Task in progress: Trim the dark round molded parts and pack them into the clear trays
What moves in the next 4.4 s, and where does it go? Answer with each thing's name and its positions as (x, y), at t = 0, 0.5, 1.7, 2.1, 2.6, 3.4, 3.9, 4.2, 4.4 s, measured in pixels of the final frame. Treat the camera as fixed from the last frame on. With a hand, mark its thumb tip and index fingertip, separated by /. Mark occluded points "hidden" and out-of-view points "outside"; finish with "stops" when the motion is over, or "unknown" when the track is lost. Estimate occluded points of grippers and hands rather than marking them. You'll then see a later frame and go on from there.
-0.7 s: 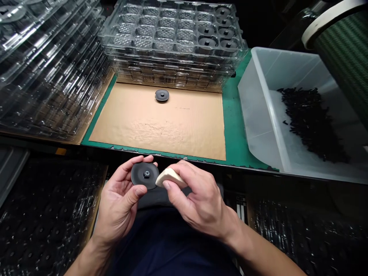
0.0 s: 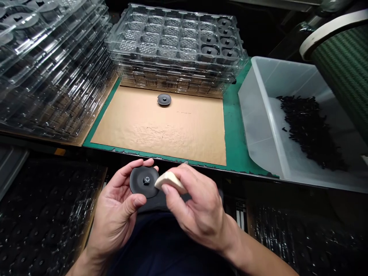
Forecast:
dark round molded disc: (145, 181) (147, 183) (148, 184) (148, 184) (145, 179) (147, 172) (150, 176) (153, 192) (153, 181)
cream wedge-shaped pad: (169, 182) (177, 162) (165, 182) (166, 174) (164, 185) (164, 181) (166, 174) (159, 181) (164, 172)
left hand: (148, 191)/(141, 160) (144, 188)/(146, 161) (138, 171)/(151, 164) (139, 169)/(153, 164) (138, 169)/(149, 161) (142, 172)/(142, 155) (142, 168)/(151, 160) (148, 173)/(161, 176) (146, 173)/(154, 164)
right hand: (169, 182)/(165, 186) (177, 167)/(170, 167) (164, 182)/(163, 187) (166, 179)/(167, 187) (164, 181)/(164, 188) (161, 177)/(161, 183) (164, 175)/(164, 182) (161, 181)/(156, 182) (161, 177)/(161, 179)

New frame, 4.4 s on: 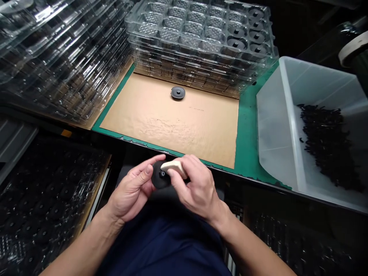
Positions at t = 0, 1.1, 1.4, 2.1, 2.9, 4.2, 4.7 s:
dark round molded disc: (162, 175) (158, 189) (159, 177) (157, 194) (158, 171) (166, 169) (165, 173)
cream wedge-shaped pad: (174, 168) (164, 179) (170, 171) (158, 185) (174, 166) (176, 187) (174, 192)
left hand: (155, 166)/(163, 158) (155, 173)/(166, 171) (154, 171)/(159, 161) (155, 174)/(162, 186) (157, 176)/(155, 154) (180, 172)/(174, 152) (178, 159)/(172, 156)
right hand: (170, 172)/(169, 174) (167, 180)/(160, 179) (168, 173)/(168, 176) (164, 183)/(158, 184) (171, 167)/(178, 176) (179, 169)/(175, 184) (175, 177)/(181, 191)

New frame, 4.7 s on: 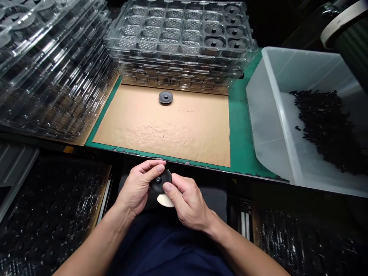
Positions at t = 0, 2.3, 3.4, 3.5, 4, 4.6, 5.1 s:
dark round molded disc: (160, 180) (210, 20) stops
dark round molded disc: (166, 97) (166, 97) (145, 121) (141, 126) (142, 144) (143, 171) (152, 178)
cream wedge-shaped pad: (166, 200) hidden hidden hidden hidden (168, 174) (172, 180)
left hand: (167, 166)/(163, 163) outside unknown
right hand: (165, 184)/(173, 197) (142, 120)/(143, 120) unknown

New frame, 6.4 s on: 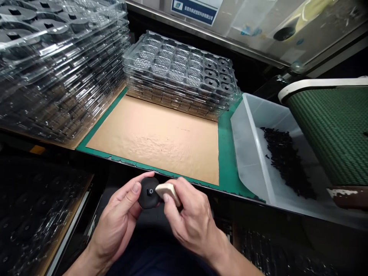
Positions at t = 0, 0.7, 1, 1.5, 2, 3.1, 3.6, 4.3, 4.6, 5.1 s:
dark round molded disc: (149, 192) (155, 197) (154, 198) (153, 195) (152, 207) (152, 211) (149, 185) (150, 211) (149, 184) (148, 193)
cream wedge-shaped pad: (167, 192) (168, 187) (165, 187) (162, 184) (159, 191) (156, 202) (165, 191) (155, 204) (159, 191) (163, 187)
left hand: (140, 181)/(150, 175) (147, 184)/(157, 176) (146, 182)/(157, 174) (147, 181)/(156, 174) (152, 183)/(161, 196) (153, 186)/(163, 189) (148, 191)/(143, 172) (150, 188)/(160, 191) (153, 199)/(146, 171) (143, 199)/(145, 174)
right hand: (169, 197)/(165, 201) (170, 194)/(163, 193) (169, 192)/(161, 192) (168, 188)/(159, 187) (167, 195)/(158, 195) (166, 200)/(155, 199) (164, 195)/(166, 202) (162, 204)/(152, 202) (159, 195)/(161, 204) (165, 188)/(163, 195)

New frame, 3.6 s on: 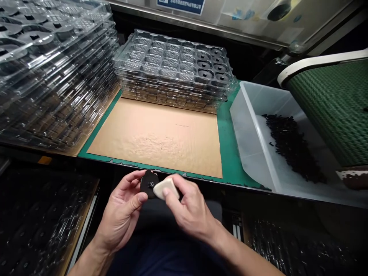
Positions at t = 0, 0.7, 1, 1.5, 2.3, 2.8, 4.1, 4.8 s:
dark round molded disc: (150, 184) (154, 209) (150, 183) (150, 191) (152, 191) (147, 190) (164, 196) (175, 187)
cream wedge-shaped pad: (166, 189) (157, 202) (160, 189) (164, 184) (168, 192) (166, 185) (195, 149) (195, 149)
left hand: (149, 189)/(143, 172) (151, 187)/(163, 189) (155, 197)/(146, 171) (145, 198)/(145, 173) (148, 195)/(148, 174) (146, 198)/(140, 171) (166, 188)/(166, 181) (163, 185)/(162, 172)
right hand: (165, 192)/(168, 199) (164, 201)/(155, 200) (160, 193)/(163, 201) (166, 186)/(164, 192) (166, 193)/(171, 201) (168, 188)/(175, 196) (172, 196)/(177, 212) (182, 184)/(183, 204)

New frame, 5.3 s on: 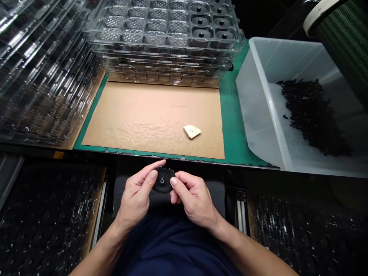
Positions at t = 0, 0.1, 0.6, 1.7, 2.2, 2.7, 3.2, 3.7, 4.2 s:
dark round molded disc: (163, 180) (162, 180) (161, 178) (165, 175) (213, 191) (260, 207) (245, 209) (212, 191) (198, 188)
left hand: (157, 170)/(163, 161) (159, 172)/(164, 159) (174, 178)/(167, 165) (174, 177)/(166, 158) unknown
right hand: (170, 178)/(172, 196) (170, 177)/(171, 193) (170, 183)/(165, 198) (177, 175)/(167, 192) unknown

